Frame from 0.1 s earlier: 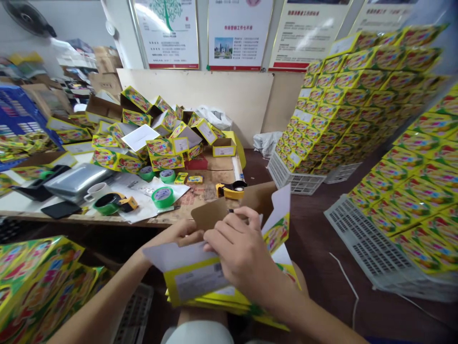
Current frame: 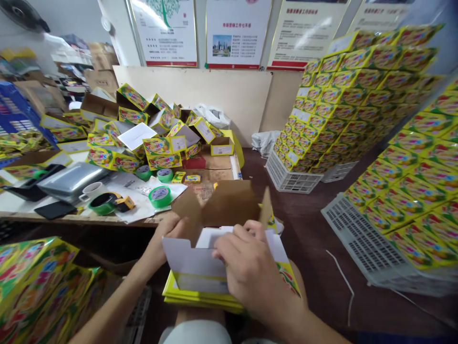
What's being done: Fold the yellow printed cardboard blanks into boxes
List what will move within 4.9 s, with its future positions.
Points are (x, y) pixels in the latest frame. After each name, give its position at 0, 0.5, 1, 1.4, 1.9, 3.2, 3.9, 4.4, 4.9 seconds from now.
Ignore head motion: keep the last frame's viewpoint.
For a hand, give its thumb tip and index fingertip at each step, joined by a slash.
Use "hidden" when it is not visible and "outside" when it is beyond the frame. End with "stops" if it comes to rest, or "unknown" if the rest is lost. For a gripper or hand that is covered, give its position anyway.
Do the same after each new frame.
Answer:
yellow printed cardboard box: (218, 248) (234, 259) (231, 264) (227, 265) (160, 85) hidden hidden hidden hidden
yellow printed cardboard box: hidden hidden hidden hidden (226, 273) (217, 249) (226, 255) (228, 263) (231, 265)
left hand: (190, 223)/(184, 234) (213, 258)/(223, 234) (214, 255)/(217, 246) (196, 242)/(197, 238) (196, 121)/(149, 72) unknown
right hand: (220, 244)/(218, 258) (268, 254)/(279, 223) (237, 215)/(238, 230) (232, 235)/(236, 233) (255, 222)/(253, 224) (229, 242)/(231, 258) (259, 254)/(267, 225) (243, 217)/(241, 229) (248, 227)/(254, 211)

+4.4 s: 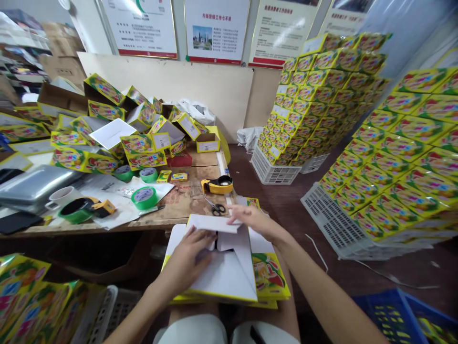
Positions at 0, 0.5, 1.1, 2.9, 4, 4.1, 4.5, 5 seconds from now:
yellow printed cardboard box: (218, 258) (221, 259) (135, 88) hidden hidden hidden hidden hidden
yellow printed cardboard box: hidden hidden (225, 267) (220, 257) (220, 263) (219, 263) (218, 263) (219, 280)
left hand: (213, 255)/(217, 241) (191, 247)/(195, 237) (199, 283)/(192, 235) (199, 261)/(215, 237) (190, 245)/(186, 239) (190, 244)/(186, 238) (190, 245)/(187, 238) (194, 259)/(192, 224)
right hand: (231, 211)/(230, 224) (237, 221)/(241, 205) (202, 242)/(202, 227) (251, 255)/(261, 224) (222, 244)/(226, 234) (222, 244)/(226, 234) (229, 231)/(230, 220) (266, 220)/(256, 211)

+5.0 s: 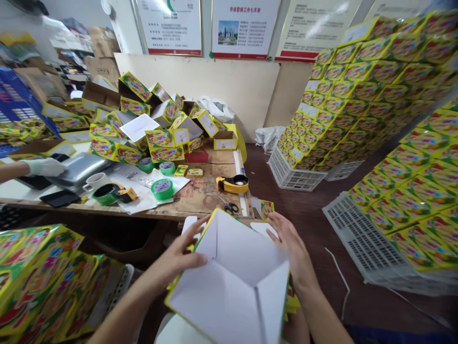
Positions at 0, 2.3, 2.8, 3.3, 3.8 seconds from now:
yellow printed cardboard box: hidden (213, 260) (217, 250) (224, 251) (229, 254)
left hand: (207, 254)/(207, 219) (203, 241)/(200, 252) (186, 226)/(189, 235) (192, 241)/(190, 213) (228, 261)/(235, 235)
right hand: (285, 225)/(274, 215) (224, 258)/(223, 277) (229, 242)/(229, 257) (253, 232)/(250, 225) (241, 249)/(236, 237)

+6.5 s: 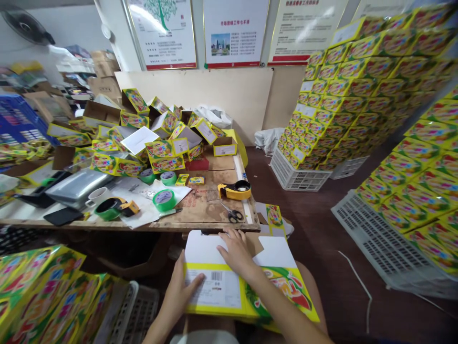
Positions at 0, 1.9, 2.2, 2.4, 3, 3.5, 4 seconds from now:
yellow printed cardboard box: (245, 282) (242, 288) (244, 286) (240, 287) (221, 271) (233, 273) (239, 274)
right hand: (219, 246)/(218, 236) (216, 245)/(216, 252) (220, 243)/(219, 251) (227, 242)/(228, 254) (240, 268)/(242, 292) (236, 264)/(235, 277) (265, 275)/(281, 242)

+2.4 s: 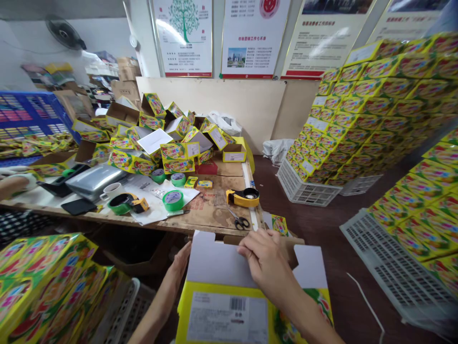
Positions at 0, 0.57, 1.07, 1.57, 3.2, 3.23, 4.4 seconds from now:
yellow printed cardboard box: (252, 291) (238, 271) (243, 278) (250, 279) (227, 217) (205, 172) (173, 130)
left hand: (181, 254)/(196, 245) (209, 244)/(203, 259) (212, 264)/(208, 237) (218, 280)/(232, 243) (224, 213)/(197, 176) (222, 192)/(191, 159) (217, 292)/(196, 253)
right hand: (240, 246)/(241, 257) (260, 270)/(261, 294) (245, 270)/(244, 283) (277, 283)/(294, 252) (305, 238)/(298, 232) (301, 237)/(295, 232) (225, 250)/(226, 247)

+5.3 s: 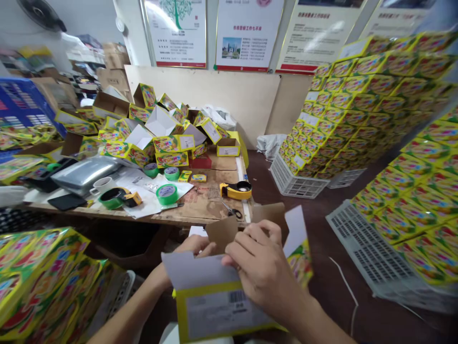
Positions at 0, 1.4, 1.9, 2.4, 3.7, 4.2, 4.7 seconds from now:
yellow printed cardboard box: (236, 275) (245, 271) (238, 273) (123, 39) hidden hidden hidden
yellow printed cardboard box: hidden hidden hidden (231, 278) (237, 273) (229, 261) (242, 267)
right hand: (231, 250)/(233, 266) (249, 239)/(253, 242) (252, 244)/(255, 235) (255, 244)/(253, 240) (219, 242)/(217, 251) (236, 259)/(232, 268) unknown

